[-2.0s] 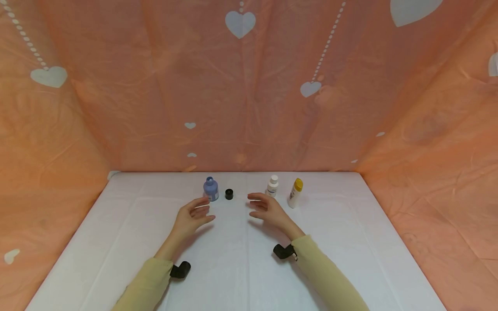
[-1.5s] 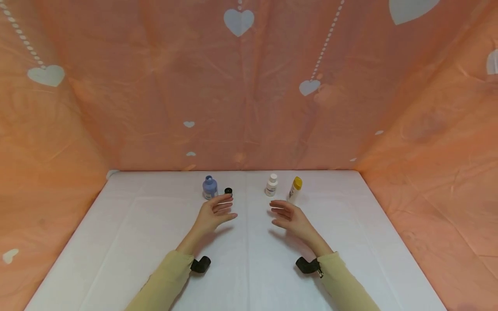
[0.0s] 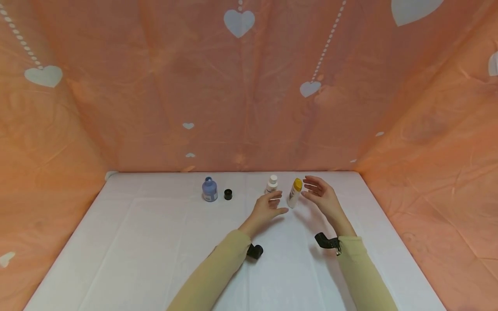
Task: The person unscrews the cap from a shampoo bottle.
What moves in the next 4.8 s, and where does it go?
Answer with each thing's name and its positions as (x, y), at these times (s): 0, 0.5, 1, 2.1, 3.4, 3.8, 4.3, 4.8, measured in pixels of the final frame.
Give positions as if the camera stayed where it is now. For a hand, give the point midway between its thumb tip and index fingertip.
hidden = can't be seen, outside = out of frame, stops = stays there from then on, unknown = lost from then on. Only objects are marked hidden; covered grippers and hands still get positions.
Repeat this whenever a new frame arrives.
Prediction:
cream shampoo bottle: (293, 198) (293, 198) (292, 198) (294, 201) (277, 211) (267, 215) (255, 222) (249, 226)
yellow cap: (298, 184) (298, 184) (298, 183) (299, 187) (282, 198) (273, 201) (261, 207) (257, 211)
left hand: (282, 201) (287, 199) (290, 197) (290, 201) (276, 211) (267, 215) (254, 220) (248, 224)
right hand: (301, 185) (297, 186) (293, 184) (295, 187) (278, 197) (269, 201) (262, 209) (255, 213)

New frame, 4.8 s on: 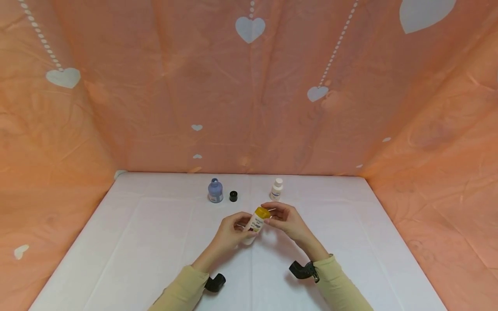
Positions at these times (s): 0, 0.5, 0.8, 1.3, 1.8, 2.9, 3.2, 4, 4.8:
cream shampoo bottle: (254, 227) (251, 231) (251, 233) (250, 234) (252, 238) (249, 228) stops

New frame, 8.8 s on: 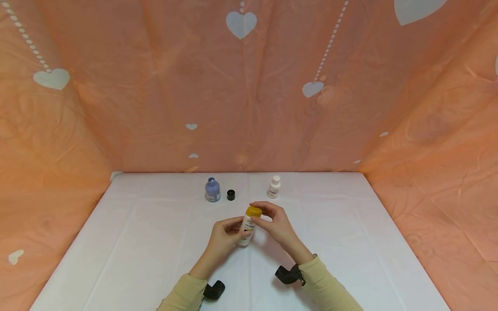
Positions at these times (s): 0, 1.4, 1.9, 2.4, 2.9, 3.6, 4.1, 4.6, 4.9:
cream shampoo bottle: (247, 229) (231, 223) (215, 218) (206, 213) (205, 207) (209, 205) stops
yellow cap: (254, 212) (254, 206) (249, 210) (242, 213) (236, 209) (233, 208) (232, 210) stops
left hand: (245, 226) (228, 221) (212, 216) (203, 210) (204, 206) stops
right hand: (248, 212) (249, 207) (244, 212) (238, 212) (232, 208) (230, 208) stops

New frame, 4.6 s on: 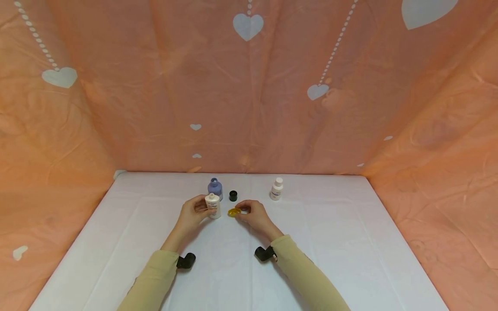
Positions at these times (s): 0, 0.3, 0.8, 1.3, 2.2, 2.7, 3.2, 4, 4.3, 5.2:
left hand: (211, 205) (210, 205) (209, 205) (205, 208) (228, 229) (253, 211) (261, 199) (269, 191) (271, 189) (273, 194)
right hand: (232, 212) (232, 212) (232, 212) (239, 211) (272, 212) (287, 206) (289, 196) (282, 186) (278, 184) (273, 185)

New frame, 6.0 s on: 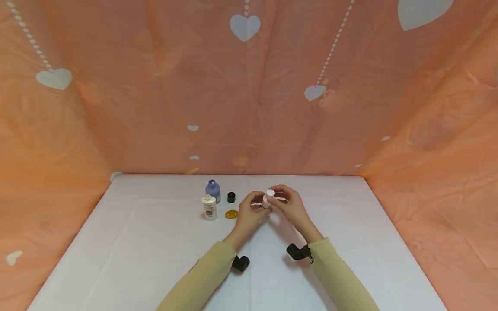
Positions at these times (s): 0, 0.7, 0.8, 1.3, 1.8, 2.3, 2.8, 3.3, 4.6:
small white bottle: (267, 203) (260, 211) (259, 212) (257, 221) (255, 227) (257, 226) (257, 224) (256, 222) (254, 227)
white cap: (270, 194) (264, 200) (262, 201) (261, 208) (259, 213) stops
left hand: (266, 202) (259, 213) (258, 214) (255, 222) (253, 228) stops
right hand: (266, 195) (261, 201) (261, 201) (259, 206) (253, 215) stops

